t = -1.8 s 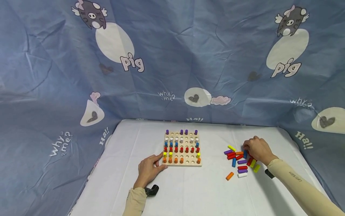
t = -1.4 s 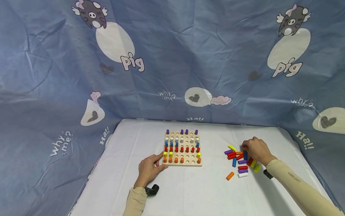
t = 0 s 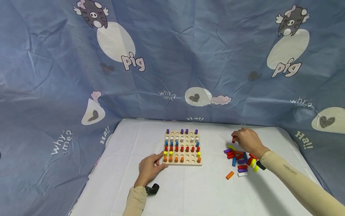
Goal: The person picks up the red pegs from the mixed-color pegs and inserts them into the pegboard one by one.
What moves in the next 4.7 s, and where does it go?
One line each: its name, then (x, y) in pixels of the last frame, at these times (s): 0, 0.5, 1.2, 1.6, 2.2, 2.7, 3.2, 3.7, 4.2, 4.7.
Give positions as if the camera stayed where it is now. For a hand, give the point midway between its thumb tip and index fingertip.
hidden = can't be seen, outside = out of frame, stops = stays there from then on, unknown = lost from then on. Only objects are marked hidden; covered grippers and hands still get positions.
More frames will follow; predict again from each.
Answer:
red peg: (233, 140) (226, 133) (209, 132) (200, 131) (187, 131) (180, 130) (175, 131) (172, 132) (169, 133) (169, 134)
right hand: (229, 138) (221, 133) (206, 131) (197, 130) (183, 129) (176, 128) (171, 130) (168, 131) (165, 132) (165, 133)

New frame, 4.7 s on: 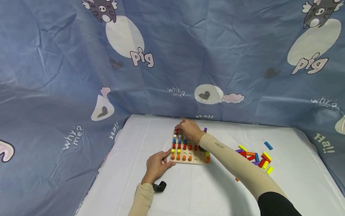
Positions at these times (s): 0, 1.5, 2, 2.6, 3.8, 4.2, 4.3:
right hand: (173, 131) (172, 132) (180, 131) (204, 130) (239, 152) (239, 155) (239, 156)

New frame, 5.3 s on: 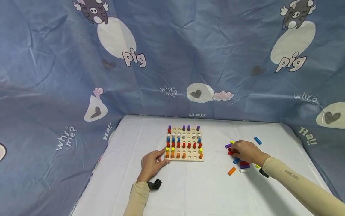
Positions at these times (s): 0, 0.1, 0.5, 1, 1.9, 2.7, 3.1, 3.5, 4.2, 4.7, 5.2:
red peg: (231, 153) (231, 153) (225, 149) (218, 142) (200, 128) (185, 123) (182, 124) (180, 125) (175, 129) stops
right hand: (229, 155) (229, 154) (222, 150) (213, 143) (195, 130) (179, 126) (177, 126) (176, 127) (171, 129) stops

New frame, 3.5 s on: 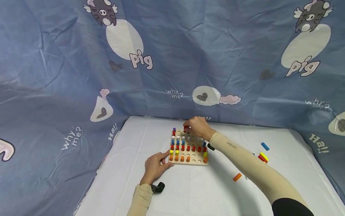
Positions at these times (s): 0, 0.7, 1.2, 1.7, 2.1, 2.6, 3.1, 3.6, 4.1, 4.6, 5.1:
red peg: (185, 128) (180, 131) stops
right hand: (181, 129) (176, 131) (176, 132) (176, 131) (175, 133) (175, 132) (174, 134) (174, 134) (180, 131) (197, 132) (216, 135)

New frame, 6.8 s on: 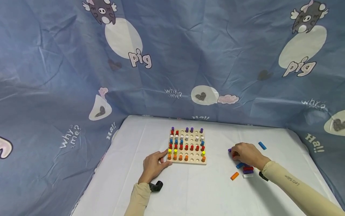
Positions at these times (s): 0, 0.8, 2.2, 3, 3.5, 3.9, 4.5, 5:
red peg: (235, 154) (233, 155) (209, 136) (194, 131) (186, 132) (184, 133) stops
right hand: (230, 159) (228, 157) (205, 135) (191, 131) (182, 131) (180, 131) stops

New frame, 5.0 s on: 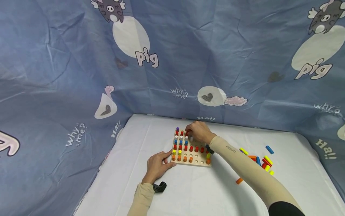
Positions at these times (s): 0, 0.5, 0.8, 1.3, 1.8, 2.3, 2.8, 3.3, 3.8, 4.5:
red peg: hidden hidden hidden hidden (268, 164) (268, 164) (268, 164) (269, 162) (267, 160) (264, 157)
right hand: (183, 133) (183, 134) (182, 134) (186, 132) (214, 138) (242, 147) (258, 158) (262, 162) (262, 162) (257, 161)

